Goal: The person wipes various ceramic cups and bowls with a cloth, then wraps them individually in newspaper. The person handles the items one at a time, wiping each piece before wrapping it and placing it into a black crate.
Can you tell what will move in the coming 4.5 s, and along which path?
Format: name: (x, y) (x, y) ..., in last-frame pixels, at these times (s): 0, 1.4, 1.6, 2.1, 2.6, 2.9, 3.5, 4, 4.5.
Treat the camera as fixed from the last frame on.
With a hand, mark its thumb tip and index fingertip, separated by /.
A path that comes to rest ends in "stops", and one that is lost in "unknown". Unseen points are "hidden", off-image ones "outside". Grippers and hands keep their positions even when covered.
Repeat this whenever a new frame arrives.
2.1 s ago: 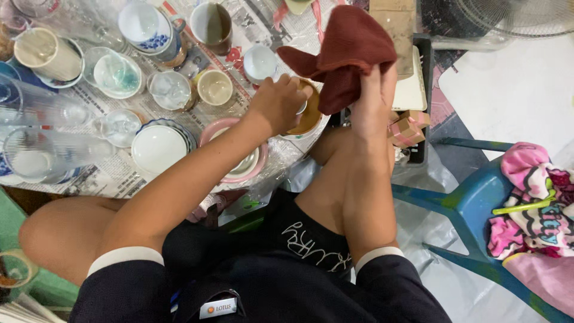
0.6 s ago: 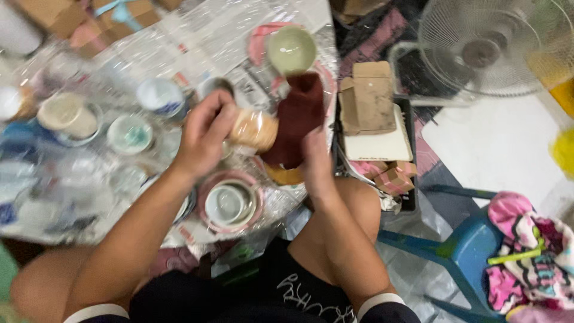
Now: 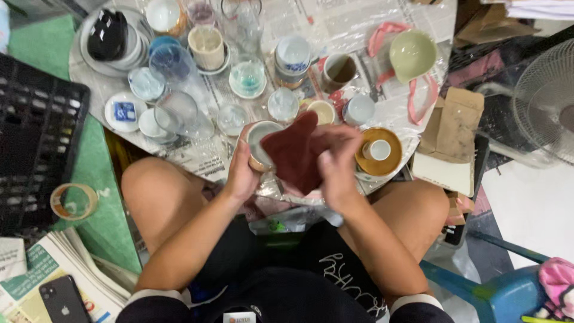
maroon cloth: (294, 153) (282, 162) (279, 160) (300, 151) (351, 135) (477, 120) (492, 115) (477, 117) (470, 109)
tan cup with white interior: (262, 145) (256, 171) (254, 173) (270, 170) (346, 124) (390, 65) (398, 86) (394, 105) (394, 105)
pale green spouted bowl: (413, 55) (413, 55) (413, 55) (413, 55) (413, 55) (413, 55) (413, 55) (415, 33) (431, 37)
left hand: (245, 138)/(267, 122) (251, 152)/(273, 149) (251, 147)/(277, 151) (283, 178)/(278, 142) (321, 130)/(325, 98) (367, 53)/(373, 64) (381, 81)/(372, 76) (374, 37)/(360, 22) (385, 26)/(377, 33)
right hand: (320, 156)/(333, 129) (272, 186)/(273, 177) (273, 187)/(273, 176) (286, 160)/(279, 163) (368, 127)/(355, 117) (509, 121)/(480, 98) (527, 118)/(491, 94) (511, 116)/(474, 95) (508, 109)/(474, 90)

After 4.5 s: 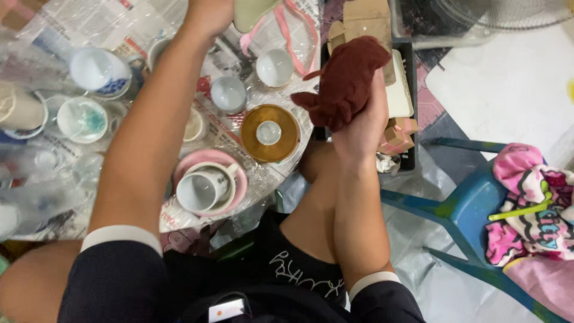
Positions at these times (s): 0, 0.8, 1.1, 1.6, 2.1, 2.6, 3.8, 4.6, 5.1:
maroon cloth: (344, 81) (141, 257) (108, 274) (96, 278) (122, 312) (176, 274) (166, 266) (240, 190) (351, 93)
pale green spouted bowl: (254, 13) (72, 316) outside outside outside (81, 305) (132, 256) (158, 231) outside
left hand: outside/(237, 1) (112, 240)/(127, 210) (89, 273)/(105, 229) (57, 304)/(69, 253) outside/(69, 270) (92, 267)/(114, 231) (161, 230)/(170, 217) (130, 208)/(121, 193) outside
right hand: (384, 68)/(342, 55) (158, 254)/(156, 241) (108, 261)/(105, 249) (130, 276)/(108, 270) (122, 300)/(120, 284) (198, 261)/(191, 245) (177, 289)/(163, 263) (283, 187)/(266, 150) (387, 87)/(368, 66)

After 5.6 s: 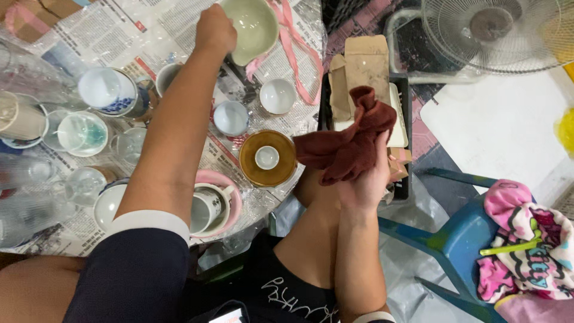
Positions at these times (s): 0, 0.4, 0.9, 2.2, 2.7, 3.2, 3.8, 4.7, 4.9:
maroon cloth: (352, 139) (346, 136) (380, 72) (294, 88) stops
pale green spouted bowl: (250, 27) (247, 26) (251, 68) stops
left hand: (230, 22)/(221, 18) (233, 19)/outside (87, 236)/(43, 226) outside outside outside outside (132, 321)/(123, 303) outside
right hand: (389, 136)/(367, 113) (383, 134)/(363, 113) (402, 80)/(399, 52) outside outside outside outside (183, 313)/(187, 309) (197, 298)/(192, 291)

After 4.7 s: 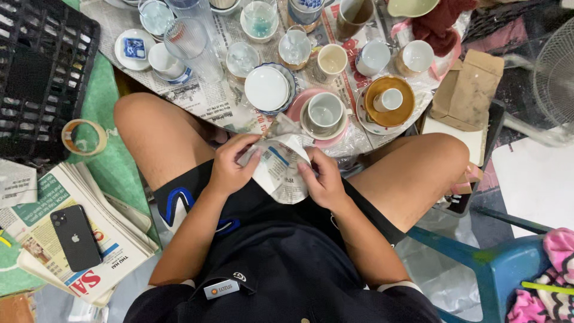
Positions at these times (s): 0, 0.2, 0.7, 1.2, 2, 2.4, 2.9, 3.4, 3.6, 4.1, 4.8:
newspaper sheet with red and blue print: (283, 166) (281, 164) (228, 183) (208, 171) (208, 176) (208, 178) (205, 176) (192, 179) (194, 181) (224, 168) (224, 177)
small white saucer: (266, 88) (266, 88) (266, 88) (266, 88) (266, 88) (271, 92) (257, 86) (207, 176) (200, 169) (217, 165) (214, 173)
left hand: (261, 153)/(257, 139) (263, 159)/(251, 138) (169, 140)/(163, 139) (159, 164)/(149, 156) (158, 172)/(149, 162) (159, 173)/(150, 163) (157, 173)/(150, 167) (152, 181)/(155, 175) (158, 186)/(162, 181) (200, 206)/(196, 173) (214, 203)/(208, 178)
right hand: (301, 163)/(302, 163) (311, 159)/(307, 153) (285, 166)/(289, 157) (241, 156)/(243, 129) (244, 128)/(249, 105) (250, 126)/(254, 104) (256, 118)/(251, 101) (232, 193)/(226, 192) (229, 193)/(224, 191) (233, 196)/(225, 195) (242, 153)/(236, 145)

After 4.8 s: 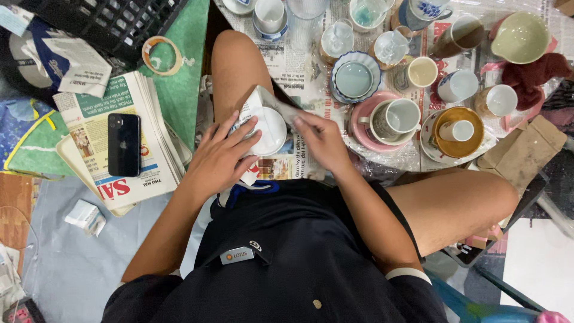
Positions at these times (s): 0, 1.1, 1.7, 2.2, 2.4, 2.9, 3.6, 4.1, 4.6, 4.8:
newspaper sheet with red and blue print: (274, 139) (255, 139) (259, 142) (270, 144) (272, 145) (259, 144) (247, 143) (252, 137) (258, 127) (260, 124)
left hand: (256, 160)/(259, 134) (261, 116)/(257, 95) (255, 129)/(265, 112) (262, 138)/(265, 116) (262, 138)/(265, 116) (255, 140)/(258, 126) (233, 140)/(222, 137) (246, 145)/(253, 162) (258, 163)/(267, 140) (257, 163)/(257, 142)
right hand: (295, 124)/(291, 115) (248, 181)/(258, 131) (255, 171)/(260, 132) (297, 157)/(296, 151) (300, 155)/(301, 155) (278, 140)/(274, 120) (255, 179)/(251, 122) (265, 163)/(252, 121) (264, 155)/(258, 131) (267, 151)/(260, 128)

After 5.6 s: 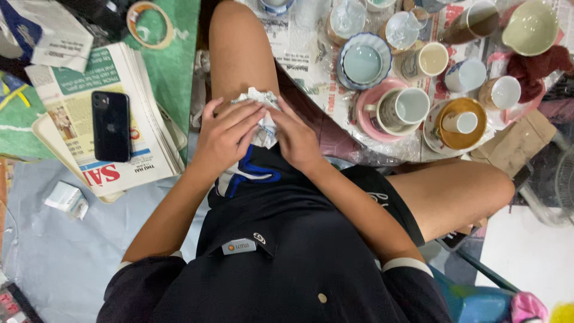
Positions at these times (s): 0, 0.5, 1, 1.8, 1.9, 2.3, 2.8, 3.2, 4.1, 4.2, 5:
newspaper sheet with red and blue print: (258, 115) (257, 115) (331, 94) outside outside outside outside outside stops
left hand: (255, 127)/(263, 114) (242, 139)/(260, 116) (311, 95)/(313, 80) (423, 41)/outside (417, 49)/(442, 1) (415, 57)/(443, 13) (415, 55)/(438, 19) (421, 44)/(452, 6) outside outside outside
right hand: (274, 128)/(272, 111) (281, 135)/(264, 121) (350, 116)/(366, 80) outside outside outside outside outside (183, 141)/(165, 90) (172, 159)/(153, 114) (182, 143)/(168, 119)

